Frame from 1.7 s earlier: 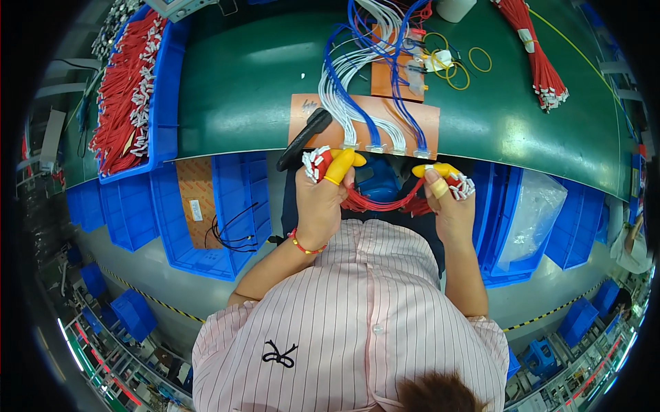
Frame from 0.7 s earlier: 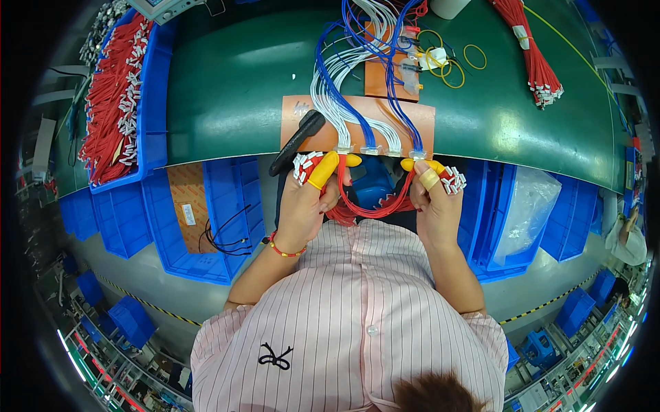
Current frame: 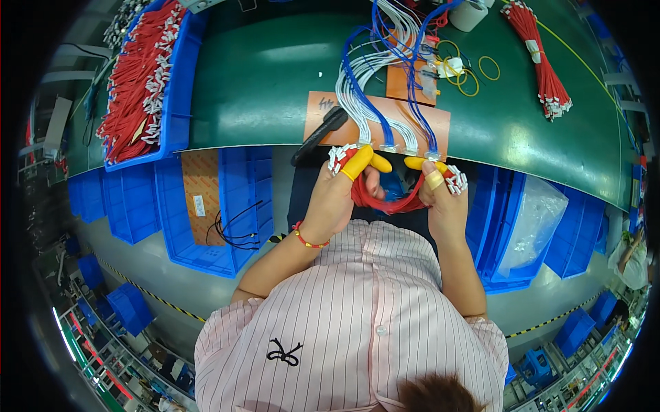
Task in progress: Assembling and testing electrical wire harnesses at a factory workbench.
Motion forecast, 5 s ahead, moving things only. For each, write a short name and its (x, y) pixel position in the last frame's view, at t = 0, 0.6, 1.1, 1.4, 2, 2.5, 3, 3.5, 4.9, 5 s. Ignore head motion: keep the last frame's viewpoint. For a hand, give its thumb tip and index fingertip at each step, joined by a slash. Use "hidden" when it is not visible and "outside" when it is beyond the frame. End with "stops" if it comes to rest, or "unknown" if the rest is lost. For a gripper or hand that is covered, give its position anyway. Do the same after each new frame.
large bundle of red wires with white connectors: (344, 163) (382, 200) (380, 200) (321, 176) (338, 168) (334, 161) (332, 165) (336, 167) (326, 171) (339, 172)
small bundle of red wires with white connectors: (453, 179) (422, 210) (413, 208) (448, 214) (463, 201) (460, 181) (462, 179) (474, 181) (470, 210) (485, 210)
left hand: (360, 151)/(374, 161) (414, 208)/(418, 189) (407, 205)/(410, 183) (345, 163)/(369, 167) (359, 162)/(365, 164) (354, 156)/(368, 157) (349, 159)/(364, 171) (356, 157)/(374, 167) (348, 161)/(361, 167) (358, 165)/(364, 166)
right hand: (430, 164)/(422, 178) (403, 205)/(427, 160) (397, 199)/(421, 152) (430, 201)/(422, 184) (439, 197)/(430, 189) (432, 168)/(431, 167) (433, 166)/(435, 171) (453, 169)/(445, 180) (451, 202)/(443, 193) (462, 200)/(455, 192)

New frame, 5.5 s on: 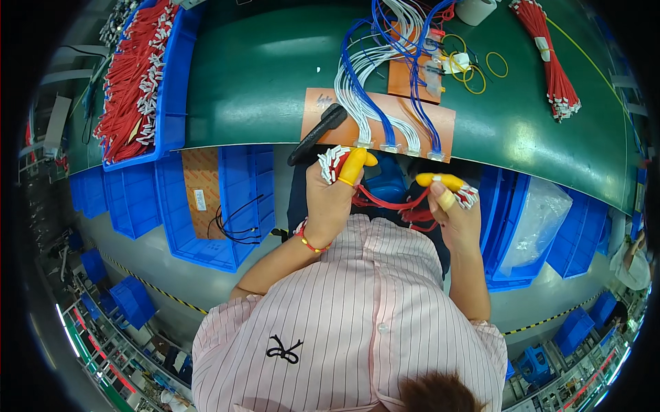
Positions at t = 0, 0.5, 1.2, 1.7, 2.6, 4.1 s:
large bundle of red wires with white connectors: (335, 166) (328, 164) (331, 163) (342, 156) (317, 174) (321, 165)
small bundle of red wires with white connectors: (463, 197) (463, 184) (462, 178) (457, 180) (473, 218) (465, 180)
left hand: (359, 164)/(364, 159) (349, 155)/(368, 162) (350, 153)/(367, 167) (363, 149)/(385, 149) (345, 163)/(360, 166) (342, 157)/(363, 156)
right hand: (437, 183)/(428, 182) (434, 167)/(431, 170) (441, 161)/(439, 181) (435, 165)/(423, 171) (452, 205)/(442, 196) (442, 164)/(438, 177)

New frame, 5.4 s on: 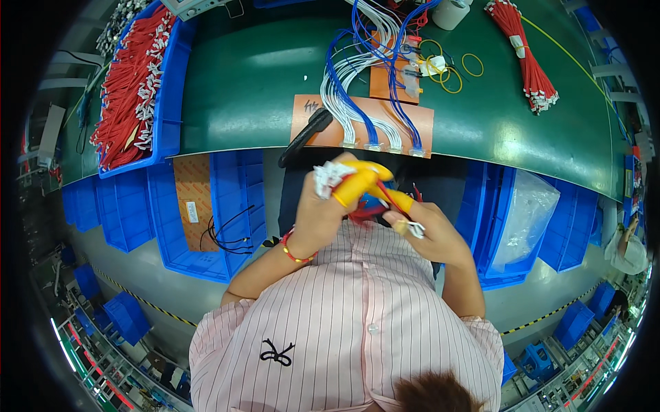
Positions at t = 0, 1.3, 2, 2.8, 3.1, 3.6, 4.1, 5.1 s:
large bundle of red wires with white connectors: (333, 180) (317, 163) (326, 164) (355, 193) (369, 208) (362, 197) (303, 172) (322, 163)
small bundle of red wires with white connectors: (415, 227) (445, 181) (448, 175) (442, 200) (405, 197) (395, 200) (438, 208) (449, 182)
left hand: (366, 186)/(373, 174) (340, 158)/(352, 156) (345, 155)/(361, 161) (375, 198)/(376, 196) (396, 210)/(398, 189) (387, 203)/(387, 185) (325, 160)/(353, 165) (343, 156)/(354, 160)
right hand: (389, 219)/(384, 189) (419, 165)/(411, 164) (424, 165)/(422, 180) (416, 183)/(416, 168) (397, 203)/(401, 165) (390, 200)/(389, 173) (423, 204)/(413, 199) (421, 170)/(414, 170)

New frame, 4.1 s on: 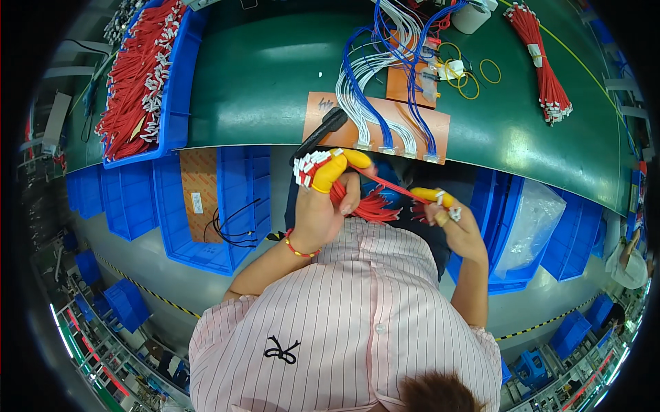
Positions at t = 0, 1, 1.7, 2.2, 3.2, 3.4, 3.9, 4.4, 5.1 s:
large bundle of red wires with white connectors: (315, 171) (334, 162) (331, 167) (342, 158) (371, 193) (338, 177) (335, 164) (329, 162) (325, 168)
small bundle of red wires with white connectors: (448, 213) (461, 189) (465, 182) (459, 178) (414, 215) (443, 218) (472, 211) (457, 193) (463, 183)
left hand: (338, 159)/(366, 166) (356, 156)/(367, 161) (351, 162)/(368, 169) (361, 149)/(375, 158) (398, 201)/(405, 190) (368, 176)/(380, 178) (360, 170)/(365, 163) (354, 158)/(362, 157) (345, 165)/(359, 166)
right hand: (433, 209)/(423, 202) (434, 175)/(426, 174) (440, 165)/(437, 182) (437, 166)/(428, 180) (395, 214)/(394, 209) (419, 212)/(410, 202) (449, 221)/(444, 207) (431, 181)/(424, 180) (436, 167)/(428, 174)

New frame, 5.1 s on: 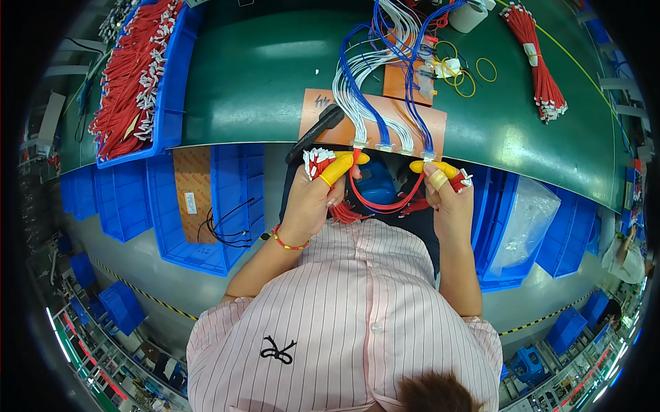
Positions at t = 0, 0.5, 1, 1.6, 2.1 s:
large bundle of red wires with white connectors: (321, 166) (322, 164) (335, 161) (340, 175) (326, 172)
small bundle of red wires with white connectors: (459, 180) (457, 180) (449, 182) (426, 221) (439, 217)
left hand: (341, 163)/(355, 164) (345, 156)/(363, 158) (358, 158)/(369, 172) (376, 175)/(383, 167) (353, 165)/(366, 168)
right hand: (432, 165)/(424, 171) (438, 165)/(425, 178) (423, 167)/(417, 181) (399, 199)/(400, 188) (422, 201)/(417, 188)

